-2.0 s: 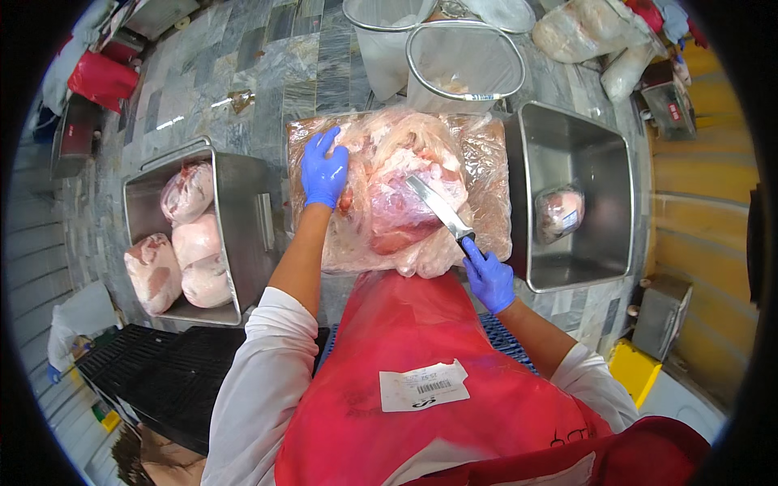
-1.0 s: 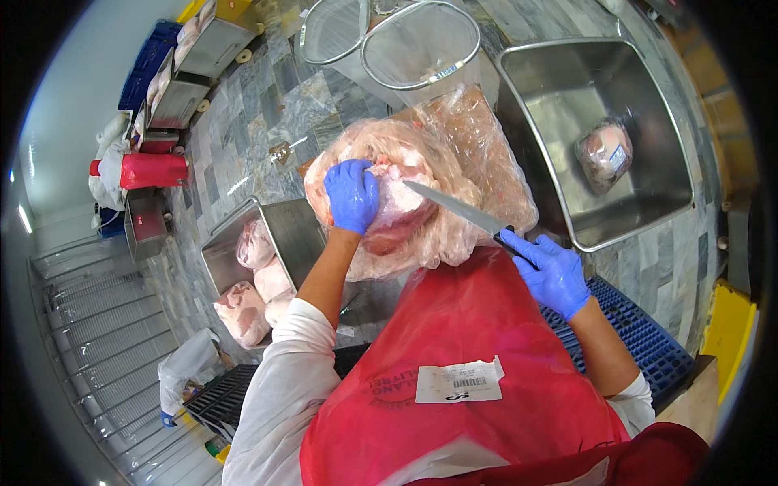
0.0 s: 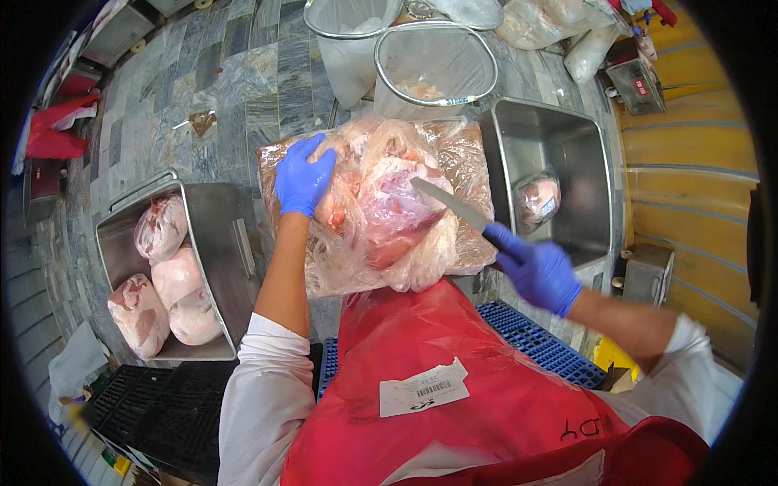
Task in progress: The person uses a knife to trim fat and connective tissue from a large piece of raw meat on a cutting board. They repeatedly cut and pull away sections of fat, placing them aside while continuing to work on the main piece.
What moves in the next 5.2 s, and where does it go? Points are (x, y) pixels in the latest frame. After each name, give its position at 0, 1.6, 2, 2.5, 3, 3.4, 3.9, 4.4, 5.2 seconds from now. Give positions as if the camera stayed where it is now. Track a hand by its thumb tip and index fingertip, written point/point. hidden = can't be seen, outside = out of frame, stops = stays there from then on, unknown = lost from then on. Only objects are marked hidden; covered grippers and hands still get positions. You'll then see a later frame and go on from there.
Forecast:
black-handled butcher knife: (467, 214) (514, 232) (465, 196) (482, 194) stops
left hand: (332, 153)/(318, 139) (406, 185)/(393, 163) (394, 226)/(400, 217) (410, 229)/(402, 207) (405, 231)/(404, 213) (409, 228)/(404, 216) (392, 230)/(391, 221) (392, 228)/(392, 223) (381, 209)/(376, 201)
right hand: (501, 258)/(491, 233) (518, 279)/(523, 251) (467, 239)/(477, 217) (423, 201)/(407, 194) (410, 213)/(404, 209) (406, 204)/(406, 198) (402, 210)/(393, 203) (400, 200)/(391, 197) (462, 228)/(467, 222)

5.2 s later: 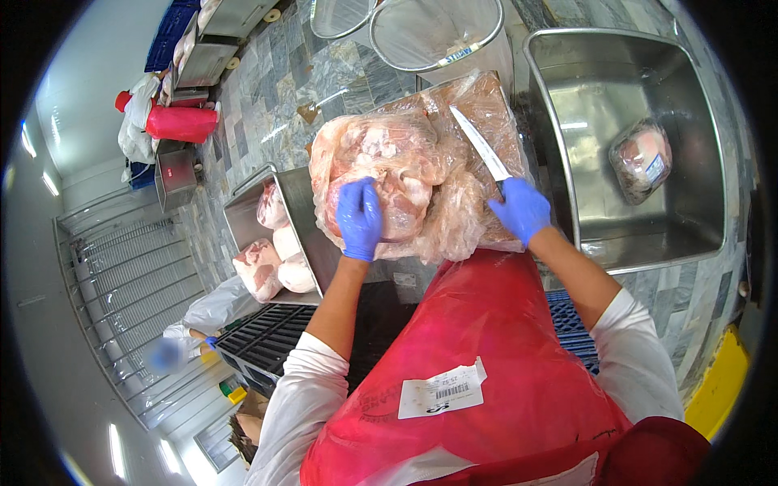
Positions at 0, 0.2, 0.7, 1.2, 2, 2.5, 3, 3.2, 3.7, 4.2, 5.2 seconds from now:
black-handled butcher knife: (492, 162) (489, 160) (447, 266) (397, 253) (435, 215) (450, 221) (432, 171) (439, 181) (451, 213) (447, 185) (450, 214)
large piece of raw meat: (379, 177) (379, 177) (391, 171) (399, 176) (389, 175) (397, 179) (392, 183) (390, 185) (382, 185) (388, 185) (386, 176)
left hand: (376, 191)/(371, 185) (349, 161)/(321, 143) (349, 139)/(330, 114) (351, 144)/(332, 125) (334, 166)/(319, 155) (342, 159)/(328, 144) (338, 166)/(328, 151) (337, 167)/(326, 152) (326, 169)/(320, 157) (328, 165)/(321, 153) (330, 170)/(324, 160)
right hand: (497, 200)/(508, 192) (505, 206)/(517, 192) (506, 306)/(501, 267) (462, 291)/(462, 256) (474, 262)/(464, 234) (524, 276)/(506, 243) (530, 196)/(491, 173) (536, 211)/(495, 187) (508, 272)/(496, 242) (530, 222)/(504, 197) (486, 253)/(480, 232)

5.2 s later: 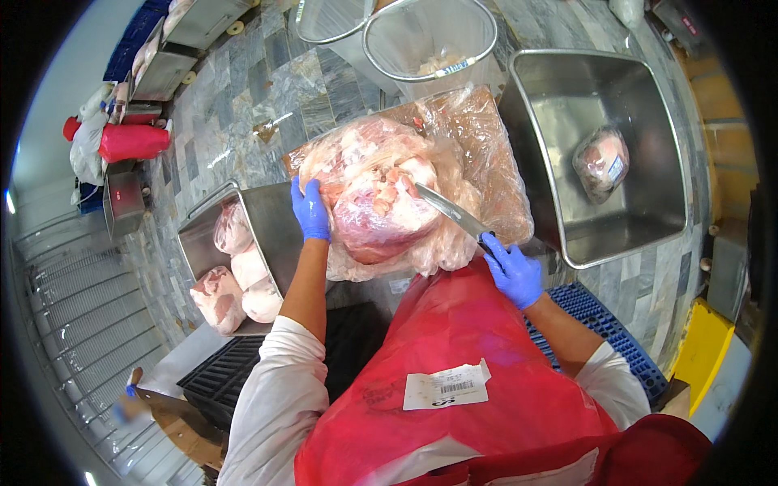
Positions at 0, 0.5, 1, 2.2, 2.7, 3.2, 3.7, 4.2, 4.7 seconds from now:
black-handled butcher knife: (461, 219) (469, 213) (467, 219) (491, 204) (451, 211) (480, 208) (455, 218) (509, 202) (477, 180)
left hand: (314, 180)/(304, 170) (313, 170)/(303, 162) (314, 169)/(302, 160) (324, 167)/(313, 157) (309, 175)/(301, 165) (317, 168)/(307, 157) (312, 168)/(303, 159) (407, 175)/(387, 177) (387, 176)/(388, 181)
right hand: (487, 258)/(484, 237) (504, 247)/(505, 219) (505, 258)/(505, 241) (519, 229)/(543, 232) (484, 237)/(489, 234) (512, 225)/(531, 213) (472, 248)/(489, 240) (523, 252)/(536, 243) (432, 198)/(431, 188)

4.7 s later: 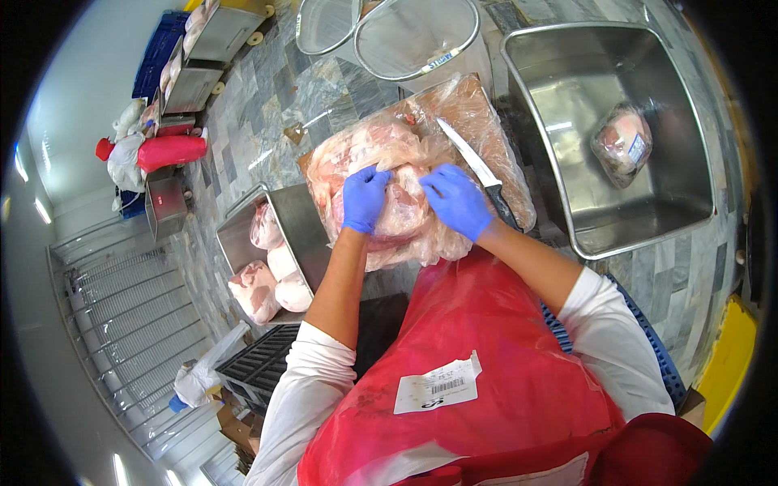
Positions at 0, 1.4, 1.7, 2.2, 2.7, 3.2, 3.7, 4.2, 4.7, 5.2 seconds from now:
black-handled butcher knife: (481, 171) (481, 171) (481, 171) (481, 171) (481, 171) (492, 176) (473, 214) (460, 199) (474, 232) (484, 216)
left hand: (387, 175)/(389, 179) (403, 215)/(395, 202) (402, 214)/(394, 204) (400, 215)/(390, 207) (398, 216)/(389, 209) (396, 221)/(392, 217) (337, 181)/(305, 178) (347, 187)/(328, 181) (346, 188)/(329, 184) (339, 185)/(330, 183)
right hand: (426, 191)/(425, 182) (381, 183)/(389, 187) (369, 175)/(379, 184) (375, 168)/(382, 175) (441, 153)/(451, 154) (507, 215)/(521, 204) (513, 249)/(514, 218) (489, 214)/(502, 197) (500, 264)/(506, 234) (524, 259)/(527, 222)

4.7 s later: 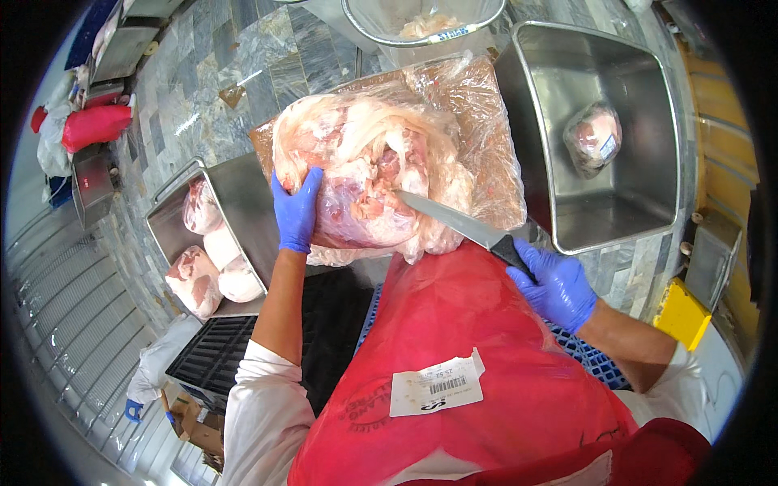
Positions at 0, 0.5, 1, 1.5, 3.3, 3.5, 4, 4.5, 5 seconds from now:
black-handled butcher knife: (470, 228) (492, 221) (477, 192) (463, 225) (478, 196) (477, 196) (461, 203) (485, 198) (477, 199)
large piece of raw meat: (354, 171) (349, 168) (357, 170) (349, 171) (364, 170) (368, 169) (363, 159) (371, 162) (370, 164)
left hand: (315, 170)/(290, 162) (307, 167)/(290, 161) (318, 167)/(296, 158) (312, 167)/(288, 157) (319, 157)/(281, 138) (318, 158)/(278, 143) (317, 153)/(277, 147) (325, 147)/(288, 129) (318, 153)/(285, 136)
right hand: (511, 272)/(517, 240) (539, 270)/(544, 234) (537, 227)/(542, 198) (501, 264)/(504, 231) (528, 226)/(539, 222) (521, 236)/(534, 226) (495, 246)/(514, 235) (547, 235)/(561, 214) (517, 241)/(524, 214)

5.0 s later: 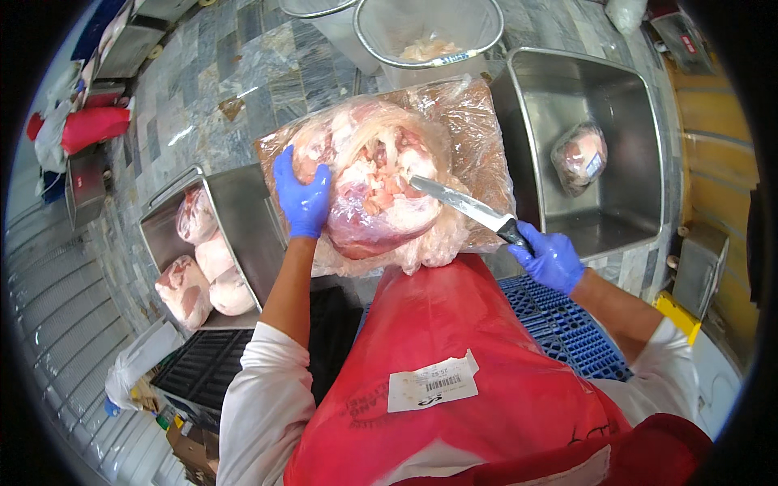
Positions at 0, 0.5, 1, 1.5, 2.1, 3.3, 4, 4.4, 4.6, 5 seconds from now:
black-handled butcher knife: (474, 210) (483, 199) (450, 211) (483, 180) (472, 196) stops
large piece of raw meat: (371, 179) (367, 180) (363, 179) (369, 176) (364, 188) stops
left hand: (323, 166)/(290, 148) (320, 170)/(291, 148) (312, 169)/(285, 154) (315, 160)/(287, 144) (415, 200)/(383, 167) (406, 220)/(395, 211) stops
right hand: (511, 250)/(516, 225) (536, 235)/(543, 212) (463, 242)/(477, 225) (490, 228)/(504, 218) (376, 160)/(391, 159) (383, 149)/(387, 160) (365, 151)/(376, 157) (362, 144)/(375, 152) (384, 149)/(391, 157) (402, 139)/(392, 149)

